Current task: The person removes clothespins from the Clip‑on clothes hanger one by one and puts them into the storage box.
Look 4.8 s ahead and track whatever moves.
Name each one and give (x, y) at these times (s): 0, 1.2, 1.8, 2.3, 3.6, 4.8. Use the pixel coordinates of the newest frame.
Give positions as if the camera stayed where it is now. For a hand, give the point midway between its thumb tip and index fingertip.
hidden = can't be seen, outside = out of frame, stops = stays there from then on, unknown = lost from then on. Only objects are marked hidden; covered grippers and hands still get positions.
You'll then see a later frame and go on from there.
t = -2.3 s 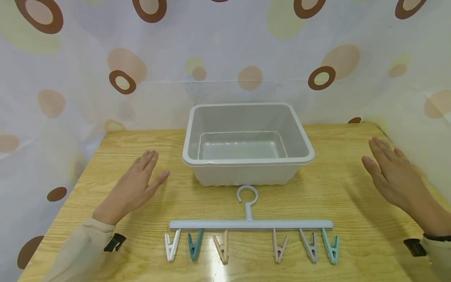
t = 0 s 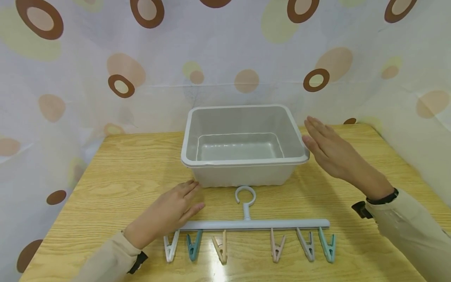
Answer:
pale blue clip hanger: (248, 224) (248, 224) (248, 225) (248, 225) (243, 228) (237, 205)
mint green clothespin: (328, 248) (328, 248) (328, 248) (330, 253) (333, 263) (318, 223)
gray clothespin: (307, 247) (307, 247) (307, 247) (309, 250) (305, 257) (291, 220)
left hand: (208, 192) (231, 217) (226, 223) (225, 223) (225, 220) (220, 196)

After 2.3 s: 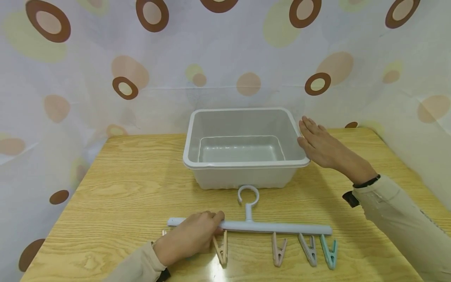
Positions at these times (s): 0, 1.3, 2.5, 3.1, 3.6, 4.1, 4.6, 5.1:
pale blue clip hanger: (249, 226) (245, 230) (239, 206) (238, 199) (233, 184) (222, 164) (222, 152) (226, 149)
mint green clothespin: (330, 255) (334, 265) (319, 225) (327, 218) (325, 203) (323, 175) (316, 160) (317, 161)
gray clothespin: (309, 252) (306, 260) (292, 222) (296, 215) (294, 200) (289, 176) (286, 161) (288, 160)
left hand: (226, 224) (227, 222) (222, 198) (227, 194) (218, 178) (208, 161) (210, 150) (215, 148)

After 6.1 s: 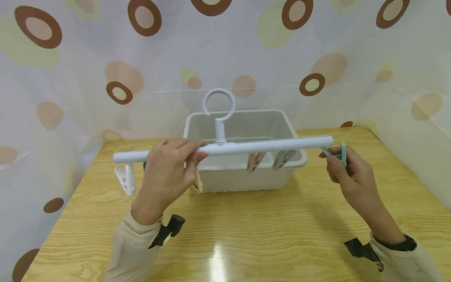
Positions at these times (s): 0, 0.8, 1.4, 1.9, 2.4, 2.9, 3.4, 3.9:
mint green clothespin: (337, 155) (334, 157) (342, 159) (344, 141) (327, 132) (317, 128) (310, 129) (297, 129)
gray clothespin: (283, 159) (279, 161) (277, 159) (279, 165) stops
right hand: (326, 158) (329, 158) (335, 160) (335, 142) (322, 135) (315, 134) (310, 135) (298, 136)

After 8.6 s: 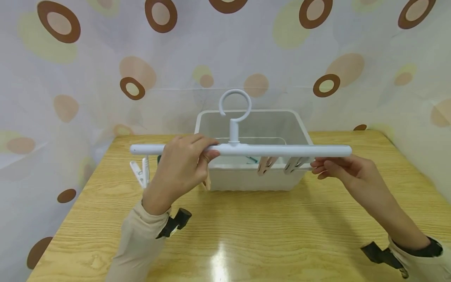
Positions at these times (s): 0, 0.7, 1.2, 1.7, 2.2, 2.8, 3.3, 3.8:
pale blue clip hanger: (235, 150) (237, 151) (239, 156) (238, 158) (243, 156) (244, 155) (246, 160) (245, 156)
gray clothespin: (295, 164) (304, 175) (322, 175) (323, 173) (321, 168) (321, 163) (324, 173) (323, 171)
left hand: (224, 148) (227, 151) (231, 157) (231, 158) (236, 159) (238, 160) (237, 161) (234, 155)
right hand: (321, 161) (302, 170) (313, 173) (316, 172) (317, 169) (307, 165) (316, 173) (310, 169)

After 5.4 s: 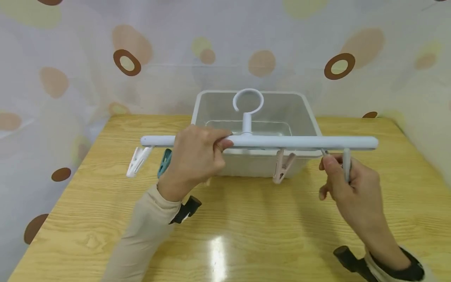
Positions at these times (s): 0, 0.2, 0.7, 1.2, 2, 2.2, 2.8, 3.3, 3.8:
pale blue clip hanger: (248, 141) (250, 139) (241, 141) (239, 143) (226, 137) (236, 143) (245, 143) (244, 152) (241, 161)
gray clothespin: (342, 164) (325, 156) (330, 157) (330, 157) (330, 160) (331, 162) (363, 156) (368, 116) (339, 105)
left hand: (230, 145) (229, 145) (227, 145) (228, 148) (222, 147) (225, 149) (235, 148) (235, 154) (232, 161)
right hand: (320, 163) (326, 154) (327, 152) (314, 154) unknown

